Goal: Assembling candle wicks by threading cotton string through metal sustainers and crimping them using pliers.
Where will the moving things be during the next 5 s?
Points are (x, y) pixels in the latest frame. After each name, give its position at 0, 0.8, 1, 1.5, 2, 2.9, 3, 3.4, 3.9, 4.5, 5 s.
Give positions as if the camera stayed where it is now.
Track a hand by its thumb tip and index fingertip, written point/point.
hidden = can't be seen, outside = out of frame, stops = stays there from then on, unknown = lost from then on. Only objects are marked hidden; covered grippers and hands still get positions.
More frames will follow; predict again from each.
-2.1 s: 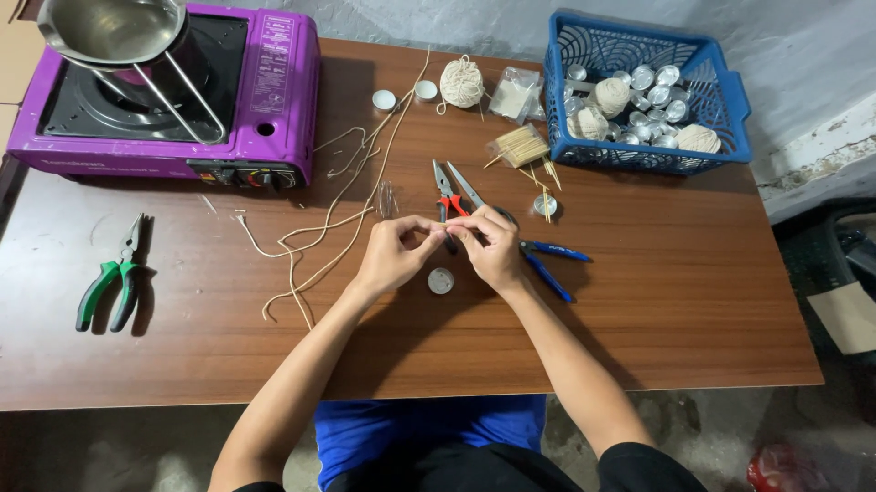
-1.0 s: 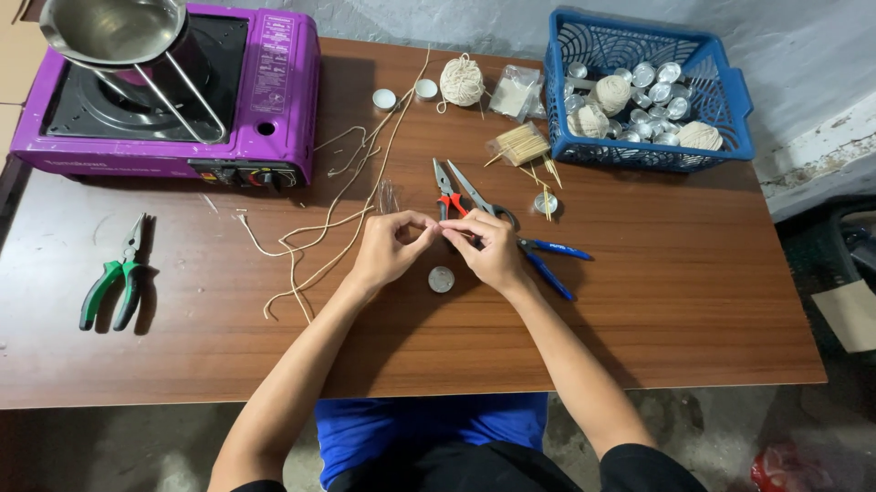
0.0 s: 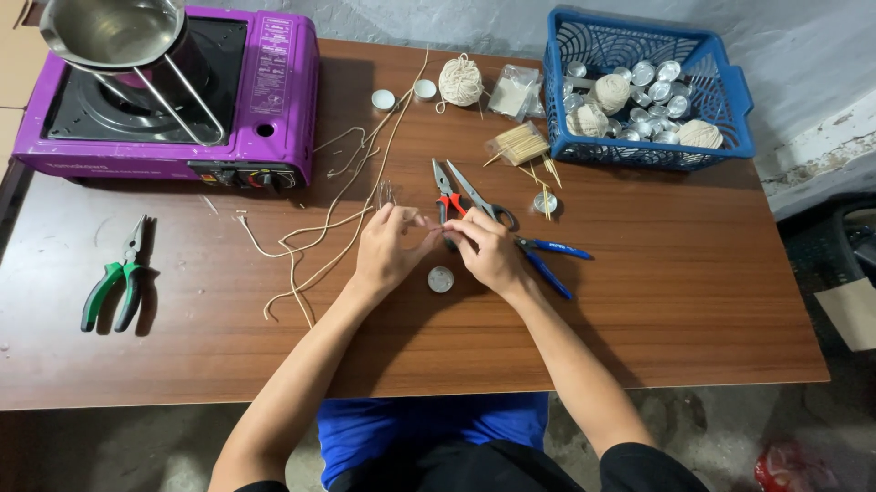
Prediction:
bound pair of toothpicks: (438, 227) (431, 243) (434, 237) (440, 224) (440, 222) (439, 225) (439, 225) (439, 225) (441, 223) (419, 204) (417, 209)
left hand: (432, 230)/(419, 223) (434, 242)/(431, 220) (437, 233)/(437, 220) (438, 234)/(435, 211) (441, 234)/(436, 196) (445, 227)/(427, 204) (444, 227)/(428, 205) (441, 227)/(423, 200) (446, 223)/(443, 219) (425, 212)/(426, 206) (417, 212)/(413, 201)
right hand: (445, 230)/(442, 228) (439, 243)/(436, 242) (442, 236)/(438, 233) (452, 223)/(446, 220) (453, 223)/(448, 221) (448, 228)/(442, 223) (446, 229)/(441, 225) (442, 227)/(442, 216) (443, 227)/(447, 214) (459, 239)/(469, 218) (435, 227)/(458, 216)

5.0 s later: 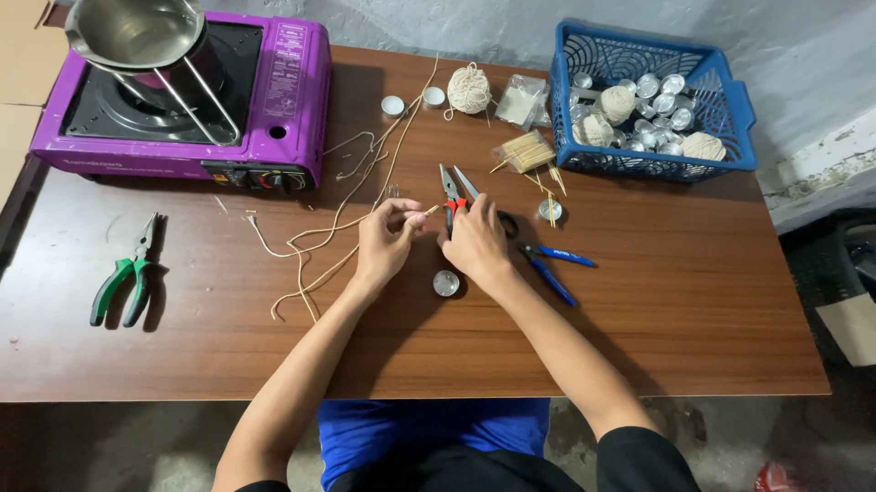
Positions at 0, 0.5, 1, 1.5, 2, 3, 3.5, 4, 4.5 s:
red and black needle-nose pliers: (454, 204) (470, 221) (463, 233) (459, 231) (454, 232) (458, 240) stops
left hand: (425, 217)/(422, 206) (420, 212)/(398, 209) (416, 207)/(394, 204) (419, 206)/(397, 202) (421, 208)/(398, 199) (428, 212)/(421, 199) (430, 213)/(432, 214) stops
right hand: (442, 233)/(465, 222) (481, 229)/(486, 242) (481, 244)/(475, 259) (477, 247)/(474, 258) (473, 247)/(472, 260) (455, 249)/(465, 260) (455, 248)/(466, 262) (455, 245)/(465, 261) (457, 246)/(475, 267)

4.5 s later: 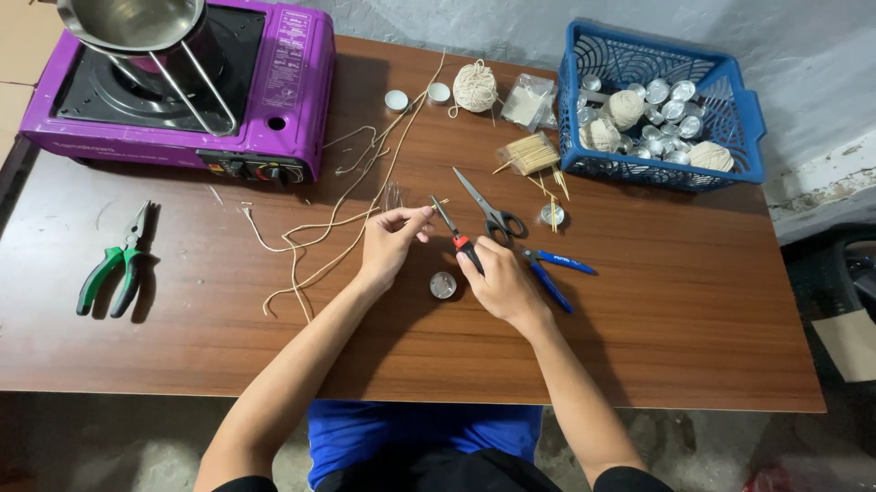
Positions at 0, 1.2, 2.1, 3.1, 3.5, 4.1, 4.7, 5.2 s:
right hand: (457, 248)/(474, 270) (461, 249)/(478, 274) (456, 254)/(465, 267) (457, 255)/(470, 263) (456, 253)/(465, 255) stops

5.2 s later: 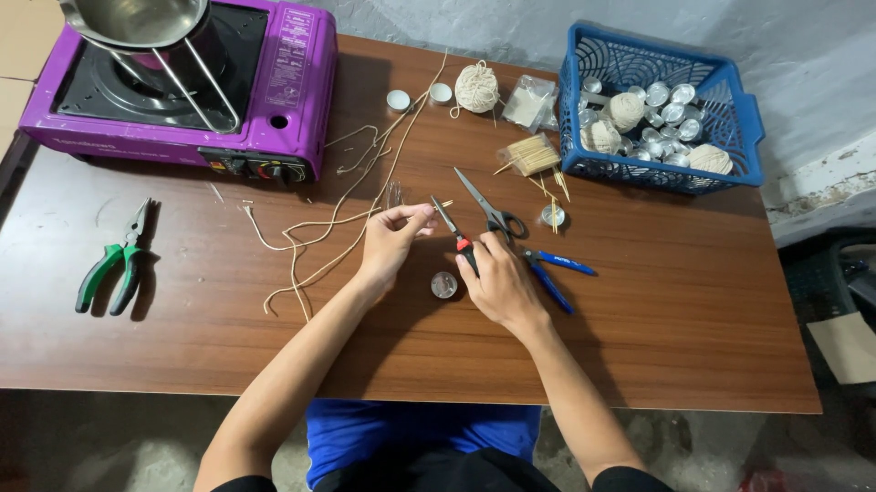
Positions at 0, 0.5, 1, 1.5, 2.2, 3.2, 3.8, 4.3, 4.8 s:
red and black needle-nose pliers: (461, 242) (462, 243) (461, 244) (461, 243) (464, 243) (465, 243) (465, 243) (463, 244) (485, 246)
left hand: (433, 209)/(431, 205) (433, 210)/(431, 205) (435, 210)/(432, 205) (435, 209)/(433, 202) (437, 210)/(434, 204) (448, 220)/(437, 206) (438, 212)/(439, 210) (435, 209)/(436, 209) (418, 205)/(420, 205)
right hand: (456, 256)/(471, 255) (460, 256)/(474, 261) (461, 257)/(472, 266) (461, 258)/(474, 262) (462, 257)/(474, 263) (464, 255)/(476, 269) (462, 253)/(469, 267) (459, 253)/(471, 262) (485, 256)/(495, 271)

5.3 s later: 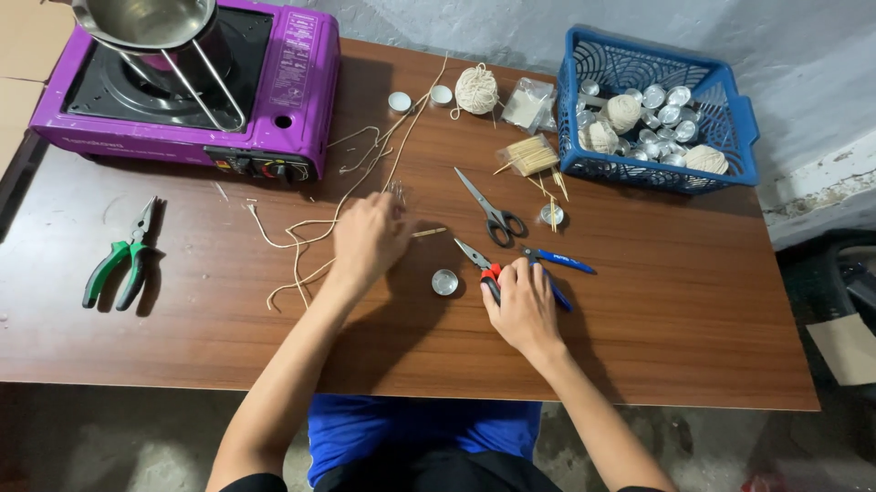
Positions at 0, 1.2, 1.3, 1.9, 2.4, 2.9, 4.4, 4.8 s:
black-handled scissors: (490, 210) (488, 211) (490, 216) (447, 237) (444, 239) (449, 239) (497, 207) (501, 205)
length of cotton string: (287, 231) (312, 216) (317, 216) (338, 221) (348, 224) (351, 222) (289, 215) (289, 215)
left hand: (408, 225)/(398, 214) (385, 198)/(387, 192) (394, 195)/(393, 188) (413, 207)/(412, 204) (425, 215)/(424, 211) (429, 213)/(425, 209) (429, 240)/(420, 225) (424, 235)/(414, 229)
right hand: (485, 287)/(507, 290) (495, 233)/(499, 211) (503, 236)/(498, 220) (444, 273)/(442, 243) (430, 257)/(432, 253) (436, 259)/(440, 256) (512, 236)/(516, 210) (449, 216)/(452, 207)

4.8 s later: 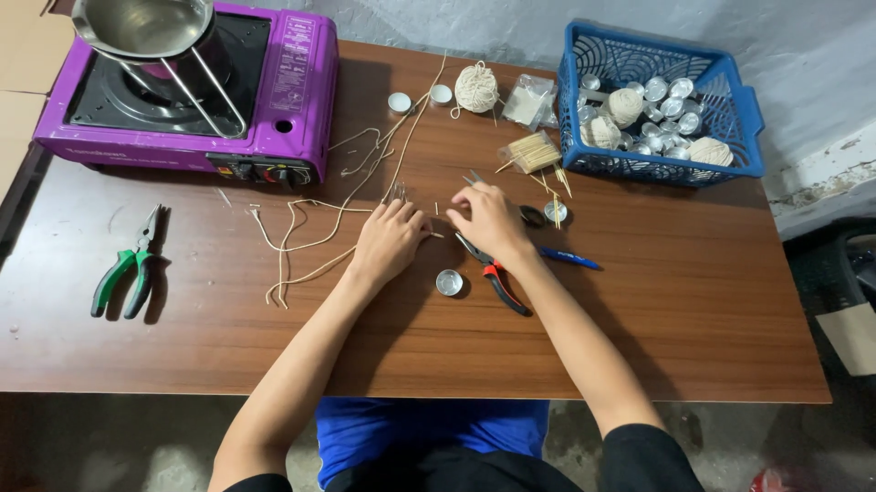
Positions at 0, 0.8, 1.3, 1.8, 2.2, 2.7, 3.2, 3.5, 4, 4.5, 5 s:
bound pair of toothpicks: (433, 234) (421, 216) (436, 212) (441, 219) (444, 218) (444, 218) (448, 219) (450, 221) (457, 223) (449, 223) (445, 221)
short cotton wick piece: (437, 208) (447, 210) (456, 222) (455, 227) (455, 227) (457, 226) hidden hidden hidden hidden hidden
left hand: (428, 234)/(418, 228) (410, 204)/(412, 204) (421, 210)/(421, 207) (428, 216)/(428, 216) (430, 218)/(428, 219) (431, 216)/(431, 219) (437, 219)/(436, 222) (442, 222)/(441, 226) stops

